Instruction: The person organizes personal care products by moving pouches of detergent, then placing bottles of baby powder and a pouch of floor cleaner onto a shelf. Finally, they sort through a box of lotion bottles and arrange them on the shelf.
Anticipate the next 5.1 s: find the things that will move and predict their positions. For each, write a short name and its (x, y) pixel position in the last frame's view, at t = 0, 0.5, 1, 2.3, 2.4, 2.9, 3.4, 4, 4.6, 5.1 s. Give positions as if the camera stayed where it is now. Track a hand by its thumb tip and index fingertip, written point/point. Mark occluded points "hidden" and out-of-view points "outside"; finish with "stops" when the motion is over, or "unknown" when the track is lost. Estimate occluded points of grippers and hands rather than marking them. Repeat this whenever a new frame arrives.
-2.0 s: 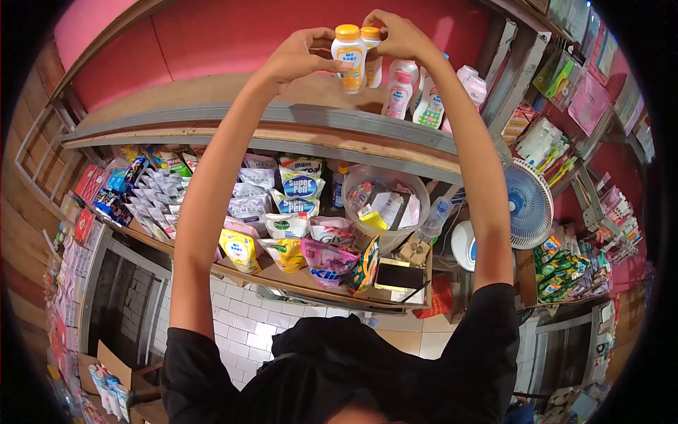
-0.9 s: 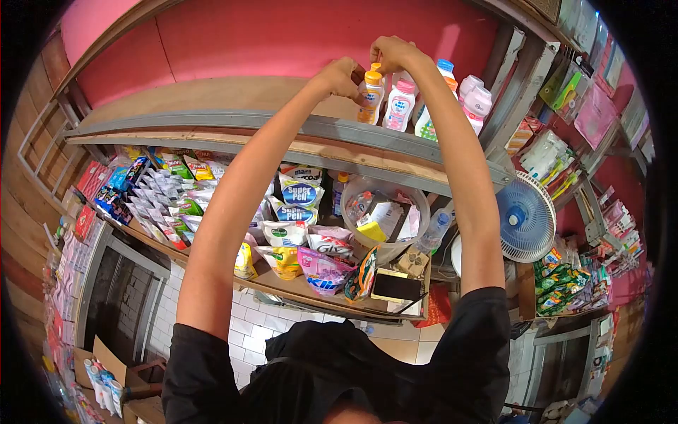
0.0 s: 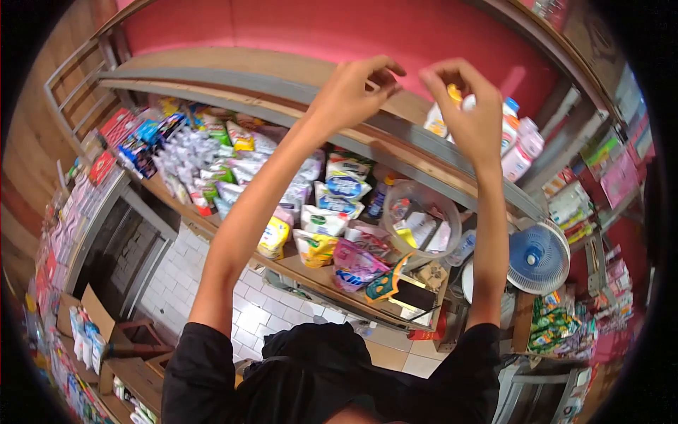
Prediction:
white Pigeon bottle with pale green cap: hidden hidden hidden hidden hidden (110, 397) (126, 409) stops
left hand: (398, 86)/(400, 72) (216, 299)/(218, 297) (203, 358)/(204, 358) (121, 399)/(124, 397) (121, 401)/(124, 399) (109, 391)/(112, 396) (120, 404)/(126, 407) (127, 410)/(132, 413) stops
right hand: (429, 78)/(433, 77) (223, 279)/(225, 277) (209, 304)/(214, 304) (120, 387)/(111, 385) (120, 384)/(112, 385) (105, 394)/(104, 399) (113, 386)/(112, 391) (122, 386)/(117, 387) (122, 385)/(117, 382) (116, 389)/(115, 388)

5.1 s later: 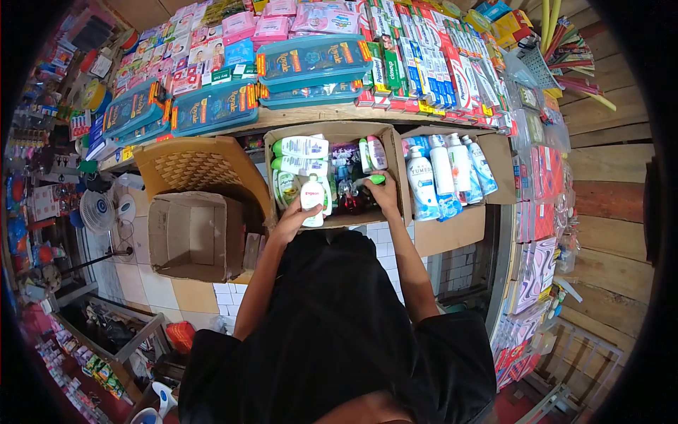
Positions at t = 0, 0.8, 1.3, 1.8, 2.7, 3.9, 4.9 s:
white Pigeon bottle with pale green cap: (312, 201) (316, 203) (325, 210) (362, 275) outside outside outside
green and white Marina lotion bottle: (369, 181) (344, 199) (349, 212) (379, 286) outside outside outside
left hand: (320, 207)/(319, 195) (321, 208)/(323, 198) (330, 218)/(333, 205) (361, 287)/(371, 273) outside outside outside
right hand: (366, 182)/(371, 176) (346, 182)/(343, 185) (350, 208)/(349, 199) (381, 296)/(389, 278) outside outside outside

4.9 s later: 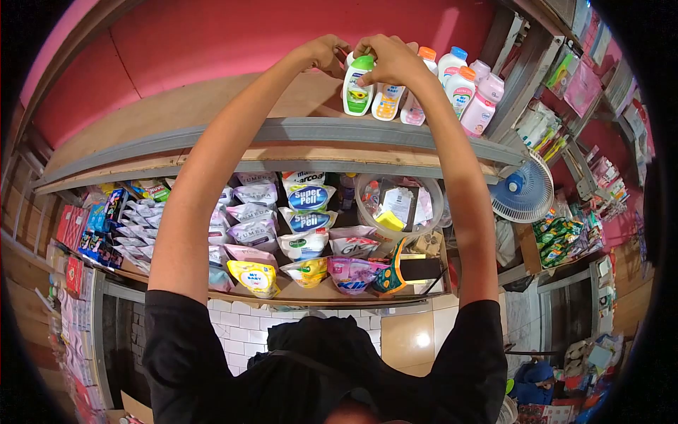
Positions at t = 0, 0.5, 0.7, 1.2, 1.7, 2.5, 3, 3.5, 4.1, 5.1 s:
white Pigeon bottle with pale green cap: (350, 61) (343, 74) (343, 74) hidden hidden hidden hidden hidden hidden hidden
green and white Marina lotion bottle: (359, 86) (345, 90) (345, 90) hidden hidden hidden hidden hidden hidden hidden
left hand: (339, 78)/(353, 58) (265, 87)/(269, 70) (209, 275)/(210, 269) (219, 385)/(221, 388) (238, 423)/(242, 423) outside outside outside outside outside
right hand: (363, 82)/(361, 55) (315, 92)/(322, 81) (231, 264)/(226, 259) (207, 363)/(208, 360) (209, 369)/(214, 363) outside outside outside outside outside

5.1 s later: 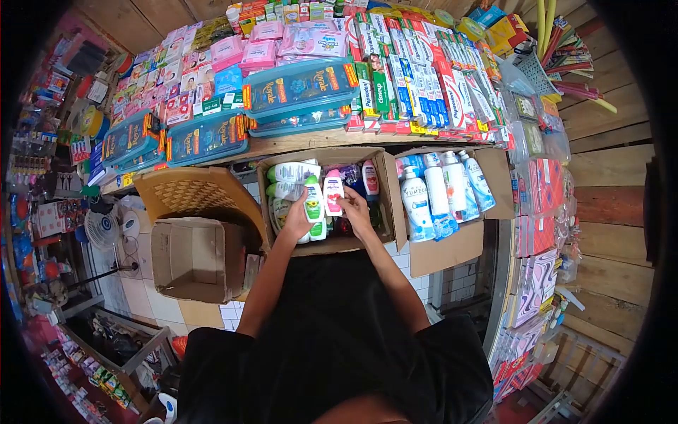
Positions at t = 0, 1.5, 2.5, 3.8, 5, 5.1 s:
green and white Marina lotion bottle: (314, 200) (301, 207) (335, 244) (342, 423) outside outside
pink and white Marina lotion bottle: (334, 194) (320, 205) (352, 248) outside outside outside
pink and white Marina lotion bottle: (370, 178) (369, 171) (379, 261) outside outside outside
left hand: (305, 188)/(323, 187) (282, 197)/(309, 194) (317, 229)/(347, 238) outside outside outside
right hand: (337, 199)/(338, 187) (366, 182)/(371, 169) (384, 261)/(370, 251) outside outside outside

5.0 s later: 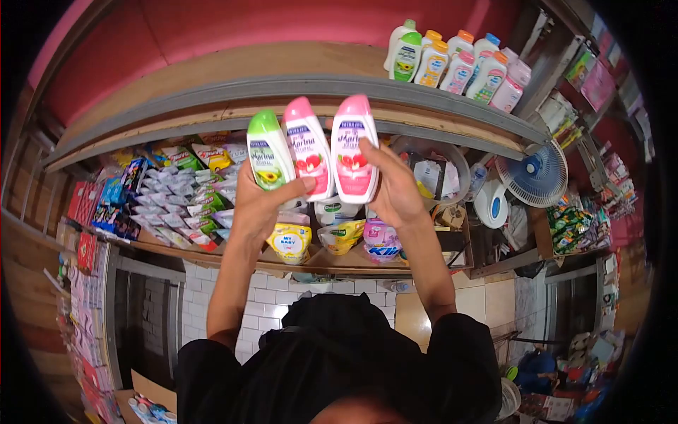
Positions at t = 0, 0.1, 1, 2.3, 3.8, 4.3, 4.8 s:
green and white Marina lotion bottle: (270, 152) (270, 114) outside outside (349, 23) (372, 46) (375, 51)
pink and white Marina lotion bottle: (308, 149) (312, 115) outside (351, 9) (371, 19) stops
pink and white Marina lotion bottle: (355, 149) (364, 117) (370, 34) (370, 15) stops
left hand: (312, 184)/(295, 152) (313, 150)/(295, 118) (347, 14)/outside (344, 21)/(342, 3) (357, 29)/(354, 15) (358, 47)/(363, 35) (357, 48)/(367, 38)
right hand: (364, 141)/(337, 132) (376, 103)/(349, 98) (377, 22)/(370, 2) outside outside (377, 30)/(373, 16) (380, 38)/(377, 22)

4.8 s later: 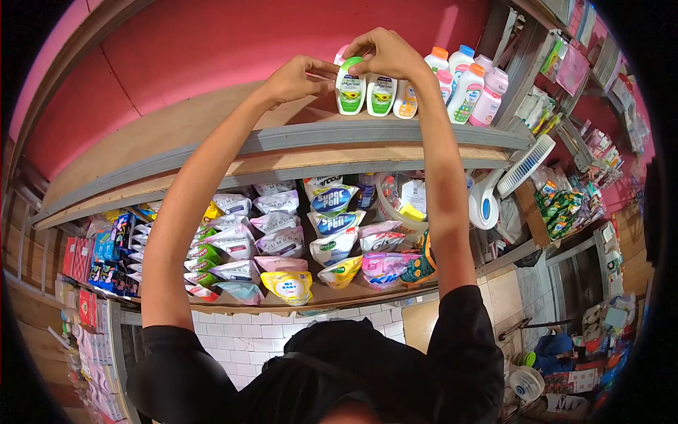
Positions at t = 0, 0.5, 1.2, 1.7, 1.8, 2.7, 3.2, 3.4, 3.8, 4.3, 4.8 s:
left hand: (331, 87)/(340, 73) (316, 51)/(314, 43) (266, 371)/(266, 372) outside/(321, 423) outside/(325, 423) outside outside outside outside outside outside
right hand: (354, 73)/(348, 55) (359, 26)/(365, 15) (261, 359)/(274, 356) (277, 355)/(286, 351) (271, 357)/(281, 351) outside outside outside outside outside outside

